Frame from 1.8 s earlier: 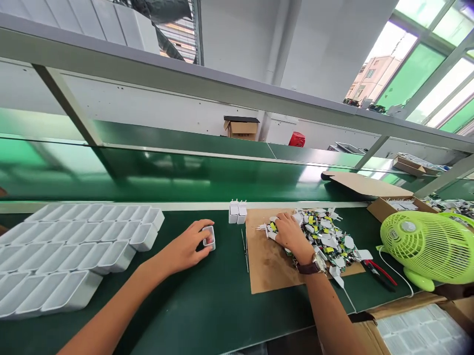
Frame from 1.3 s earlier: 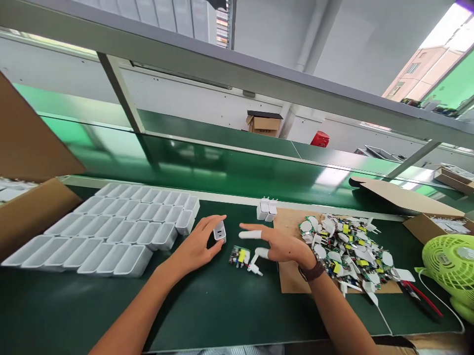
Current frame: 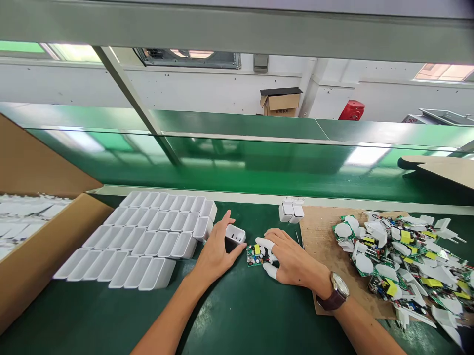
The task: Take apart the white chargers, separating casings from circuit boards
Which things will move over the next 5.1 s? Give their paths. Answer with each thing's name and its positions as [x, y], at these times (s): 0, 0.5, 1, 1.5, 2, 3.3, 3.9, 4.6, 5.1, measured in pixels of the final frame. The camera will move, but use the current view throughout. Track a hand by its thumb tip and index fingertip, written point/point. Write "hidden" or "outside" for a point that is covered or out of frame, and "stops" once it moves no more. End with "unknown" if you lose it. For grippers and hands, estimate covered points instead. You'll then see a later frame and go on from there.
white charger casing: [236, 235] [240, 244] [244, 247] [244, 248] [245, 248] [254, 245] [249, 247] [250, 246] [258, 251]
circuit board with white plug cap: [256, 254] [263, 238] [253, 251] [253, 249] [253, 249] [251, 238] [249, 242] [247, 237] [254, 237]
left hand: [240, 241]/[232, 212] [248, 258]/[244, 230] [246, 251]/[249, 232] [248, 251]/[251, 232] [249, 252]/[251, 233] [253, 256]/[238, 219] [242, 241]/[248, 234] [246, 244]/[239, 223] [261, 263]/[247, 234]
right hand: [270, 262]/[257, 249] [277, 245]/[263, 225] [269, 263]/[252, 244] [269, 261]/[252, 240] [268, 260]/[255, 238] [263, 253]/[250, 245] [258, 256]/[248, 247] [258, 252]/[252, 241] [263, 240]/[250, 242]

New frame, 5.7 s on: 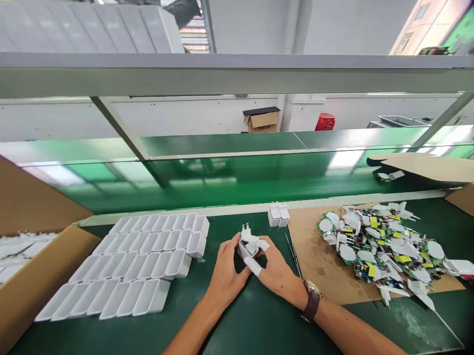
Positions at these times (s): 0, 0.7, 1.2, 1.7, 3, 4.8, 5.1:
white charger casing: [247, 250] [264, 214] [265, 215] stops
white charger casing: [196, 244] [196, 244] [196, 244] [196, 244] [235, 253] stops
circuit board with white plug cap: hidden hidden hidden hidden [318, 231] [258, 265] [258, 265]
circuit board with white plug cap: [389, 176] [389, 176] [389, 176] [389, 176] [389, 176] [313, 180] [308, 189]
left hand: [249, 260]/[241, 235] [268, 223]/[259, 200] [269, 221]/[267, 215] [250, 220]/[249, 205] [241, 265]/[241, 257] [241, 260]/[241, 237] [241, 262]/[240, 238]
right hand: [250, 257]/[246, 245] [289, 226]/[285, 212] [287, 228]/[284, 208] [294, 222]/[291, 203] [312, 246]/[313, 233] [308, 187]/[309, 181] [315, 195]/[309, 191]

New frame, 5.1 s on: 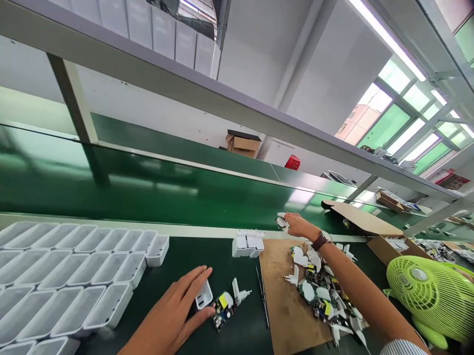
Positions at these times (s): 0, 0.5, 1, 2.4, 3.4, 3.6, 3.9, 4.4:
white charger casing: [203, 294] [200, 294] [200, 294] [209, 289] [209, 289] [208, 290] [208, 290] [214, 283]
circuit board with white plug cap: [227, 305] [227, 305] [227, 305] [230, 284] [230, 283] [230, 284] [227, 286] [216, 278]
right hand: [287, 229]/[282, 224] [295, 278]/[273, 267] [237, 315]/[225, 298] [242, 295]/[235, 273] [242, 295]/[235, 271] [241, 295]/[236, 269] [239, 297]/[233, 272] [237, 293]/[233, 275]

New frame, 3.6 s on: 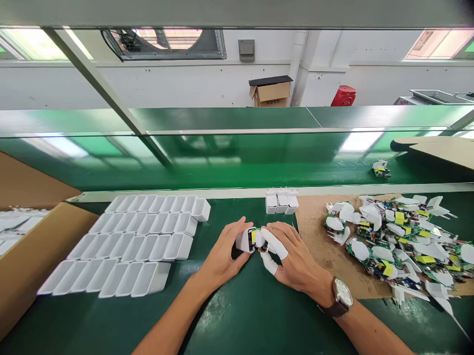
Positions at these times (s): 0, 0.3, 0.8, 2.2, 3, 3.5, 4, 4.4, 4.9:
white charger casing: [244, 241] [244, 241] [248, 235] [244, 244] [244, 241] [253, 247] [254, 240] [251, 240] [258, 205]
circuit board with white plug cap: [256, 240] [255, 240] [248, 232] [242, 240] [242, 232] [245, 234] [249, 233] [249, 232] hidden
left hand: [248, 248]/[246, 220] [248, 249]/[249, 222] [247, 245]/[247, 222] [236, 239]/[243, 231] [240, 243]/[235, 221] [253, 256]/[242, 229] [252, 252]/[256, 240] [251, 250]/[250, 242] [261, 207]/[258, 199]
right hand: [272, 248]/[259, 228] [270, 250]/[257, 230] [268, 246]/[260, 232] [252, 252]/[243, 240] [253, 250]/[245, 239] [256, 236]/[243, 242] [254, 254]/[251, 229] [251, 257]/[252, 222] [254, 254]/[255, 249]

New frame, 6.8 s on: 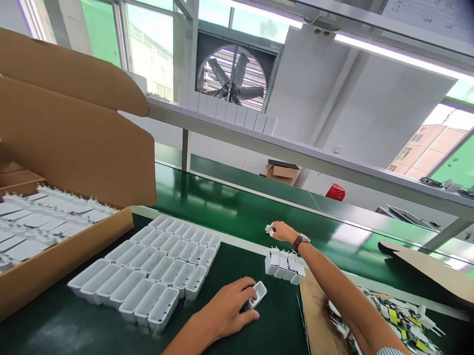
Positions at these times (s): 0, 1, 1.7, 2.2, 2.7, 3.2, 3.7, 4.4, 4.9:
white charger casing: [256, 295] [245, 285] [246, 288] [253, 298] [253, 299] [253, 301] [253, 300] [256, 305] [259, 299]
circuit board with white plug cap: [270, 230] [262, 320] [279, 292] [284, 294] [284, 293] [288, 292] [289, 293] [288, 298] [267, 284]
left hand: [253, 318]/[256, 305] [247, 300]/[251, 267] [248, 301]/[252, 272] [252, 303]/[264, 280] [252, 304]/[266, 284] [254, 306]/[266, 286] [255, 305]/[268, 286] [260, 311]/[270, 290] [258, 288]/[260, 273]
right hand: [267, 234]/[269, 229] [267, 346]/[259, 294] [282, 316]/[279, 287] [281, 319]/[277, 288] [281, 319]/[276, 287] [281, 316]/[278, 286] [281, 317]/[279, 286] [272, 322]/[274, 288] [270, 314]/[266, 293]

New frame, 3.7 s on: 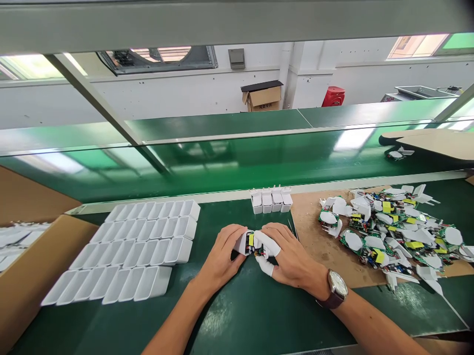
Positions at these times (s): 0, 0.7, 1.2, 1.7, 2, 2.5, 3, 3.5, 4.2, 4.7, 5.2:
white charger casing: [241, 243] [245, 245] [245, 241] [246, 235] [245, 237] [240, 238] [244, 241] [252, 245] [251, 245] [254, 244] [240, 217]
circuit board with white plug cap: [253, 244] [256, 246] [242, 231] [243, 229] [242, 231] [236, 233] [240, 231] [246, 230] [249, 235] [252, 233] hidden
left hand: [243, 247]/[248, 230] [248, 250]/[252, 232] [237, 236]/[241, 219] [237, 244]/[230, 213] [239, 244]/[230, 214] [238, 240]/[241, 227] [246, 246]/[234, 220] [252, 252]/[244, 231] [252, 256]/[246, 225] [256, 251]/[256, 232] [242, 222]/[238, 206]
right hand: [265, 252]/[252, 232] [259, 257]/[250, 233] [256, 252]/[245, 239] [255, 242]/[240, 234] [254, 245]/[240, 239] [253, 248]/[242, 237] [252, 246]/[247, 235] [256, 235]/[246, 239] [253, 259]/[250, 223] [252, 260]/[248, 224] [250, 261]/[252, 223]

